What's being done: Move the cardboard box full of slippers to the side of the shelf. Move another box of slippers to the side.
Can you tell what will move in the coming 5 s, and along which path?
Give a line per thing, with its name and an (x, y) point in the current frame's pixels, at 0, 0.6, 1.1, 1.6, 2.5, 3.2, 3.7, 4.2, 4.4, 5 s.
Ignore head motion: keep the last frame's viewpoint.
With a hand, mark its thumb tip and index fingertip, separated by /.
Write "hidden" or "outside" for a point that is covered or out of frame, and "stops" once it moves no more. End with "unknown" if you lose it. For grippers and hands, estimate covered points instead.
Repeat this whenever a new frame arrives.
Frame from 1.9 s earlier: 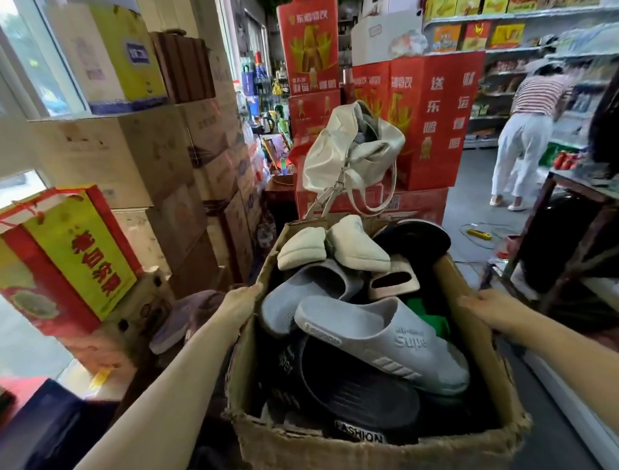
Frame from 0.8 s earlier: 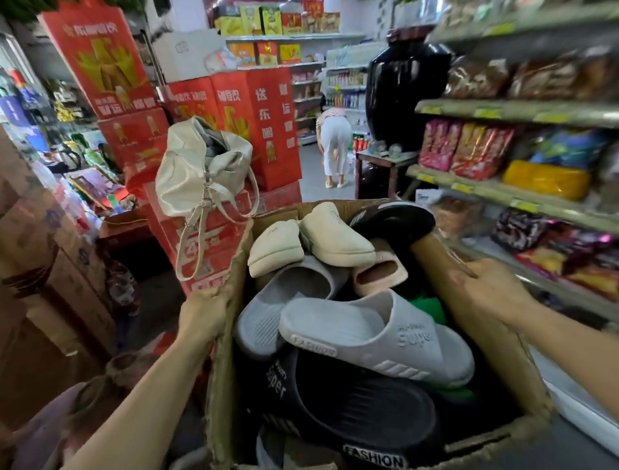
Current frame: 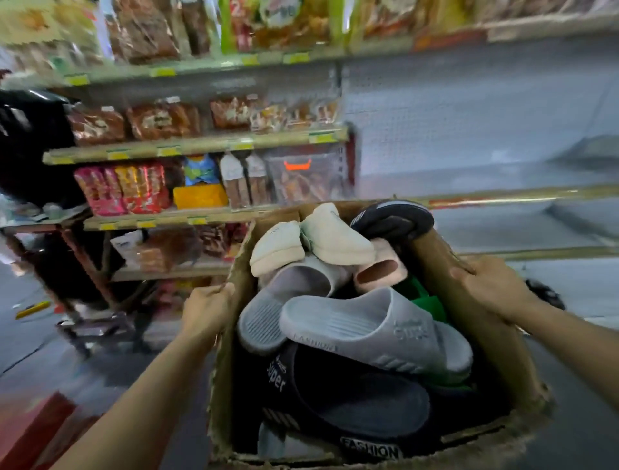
deep worn cardboard box of slides: (368, 337) outside outside outside outside outside outside outside outside outside
gray slide slipper: (285, 298) (547, 259) outside outside outside outside outside outside outside outside
gray slide slipper: (375, 333) outside outside outside outside outside outside outside outside outside
black slide slipper with white lettering: (346, 399) (612, 345) outside outside outside outside outside outside outside outside
left hand: (233, 286)/(233, 310) (506, 226)/(505, 240) outside outside outside outside outside outside outside outside
right hand: (452, 268)/(459, 284) outside outside outside outside outside outside outside outside outside

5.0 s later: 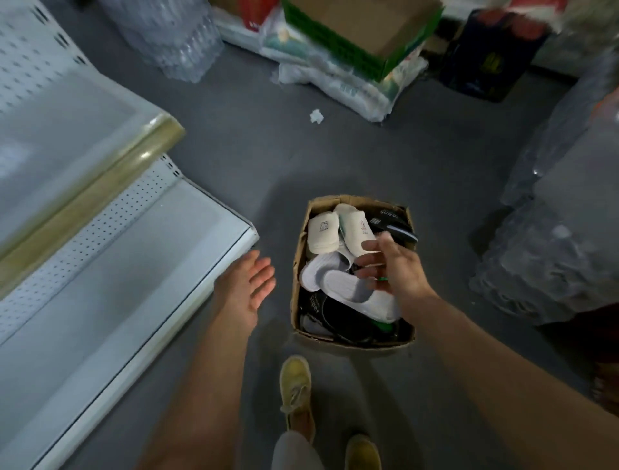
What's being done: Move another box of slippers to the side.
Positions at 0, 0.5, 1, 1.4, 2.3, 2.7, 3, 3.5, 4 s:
right hand: (383, 234)/(362, 248) outside unknown

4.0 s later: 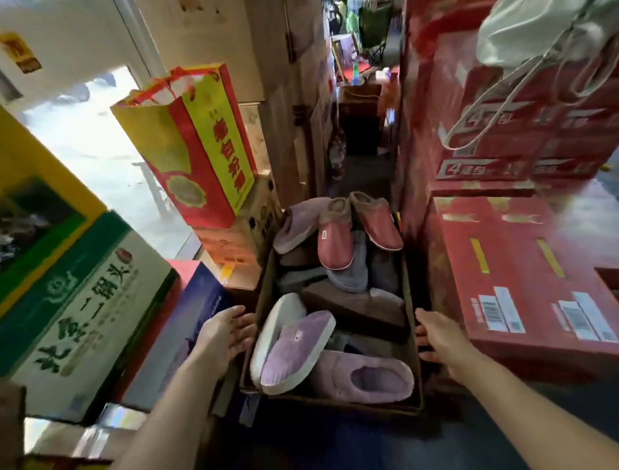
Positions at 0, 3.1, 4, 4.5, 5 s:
left hand: (240, 310)/(247, 308) outside unknown

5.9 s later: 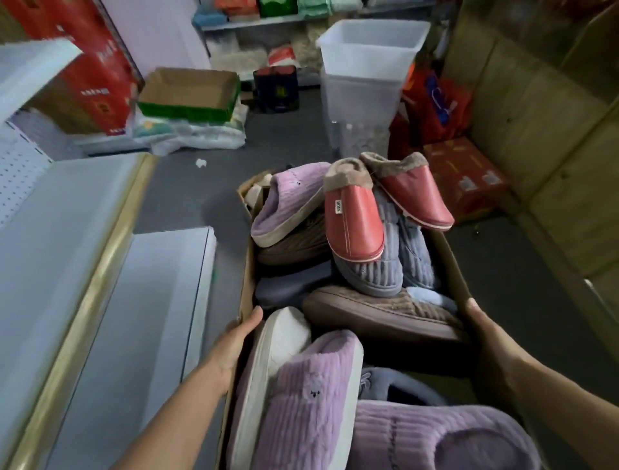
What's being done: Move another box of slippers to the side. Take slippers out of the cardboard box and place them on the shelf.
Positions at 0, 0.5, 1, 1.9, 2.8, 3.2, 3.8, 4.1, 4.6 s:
shallow cardboard box of plush slippers: (360, 331) (369, 340) (371, 348) (366, 347) (377, 331) stops
left hand: (259, 307)/(256, 314) (311, 303)/(304, 315) (328, 326)/(314, 336) (322, 343)/(322, 354) (308, 367)/(309, 369) (251, 319)/(252, 318) (244, 226)/(246, 229) (249, 211)/(250, 215) (267, 207)/(264, 209)
right hand: (465, 304)/(445, 319) (429, 296)/(423, 313) (415, 310)/(416, 319) (408, 312)/(406, 326) (362, 354)/(361, 362) (296, 303)/(294, 306) (291, 231)/(287, 233) (287, 217)/(284, 218) (285, 211)/(288, 213)

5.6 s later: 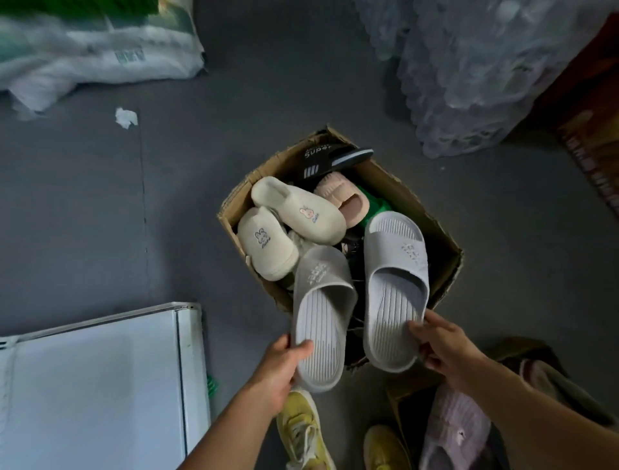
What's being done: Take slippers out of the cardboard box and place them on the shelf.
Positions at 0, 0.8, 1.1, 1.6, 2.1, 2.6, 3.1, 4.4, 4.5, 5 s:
gray slide slipper: (323, 315) (266, 371) outside hidden hidden hidden hidden hidden hidden hidden
gray slide slipper: (396, 291) (359, 327) (348, 373) outside hidden hidden hidden outside outside outside
left hand: (312, 346)/(312, 337) (266, 468)/(266, 416) outside unknown
right hand: (412, 326)/(405, 310) (388, 412)/(370, 383) outside unknown

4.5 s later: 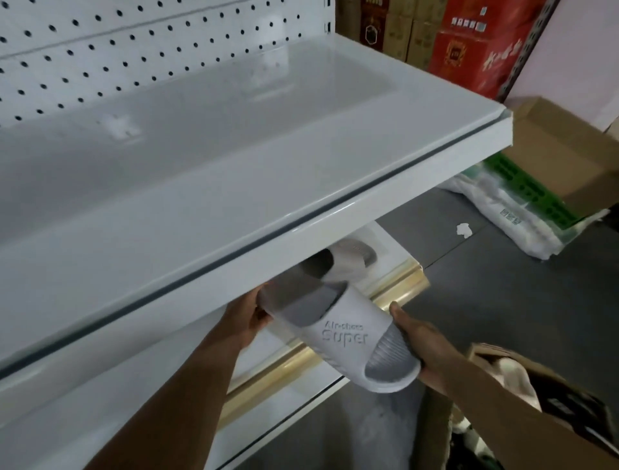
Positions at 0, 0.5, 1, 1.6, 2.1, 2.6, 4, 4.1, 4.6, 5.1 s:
gray slide slipper: (339, 260) (339, 260) (339, 260) (333, 253) (354, 241) (353, 240) hidden hidden hidden hidden
gray slide slipper: (340, 329) (313, 314) (273, 329) (257, 329) (296, 279) (300, 258) hidden hidden hidden hidden
left hand: (271, 281)/(279, 281) (251, 299)/(261, 304) (291, 361)/(267, 336) (267, 358)/(250, 329) (301, 306)/(284, 287) (303, 281)/(285, 273) (503, 452)/(506, 449) (515, 465)/(516, 462) outside outside
right hand: (389, 306)/(375, 329) (358, 295)/(347, 313) (331, 295)/(346, 277) (357, 279)/(369, 281) (365, 265)/(369, 263) (371, 269)/(369, 258) outside outside outside outside

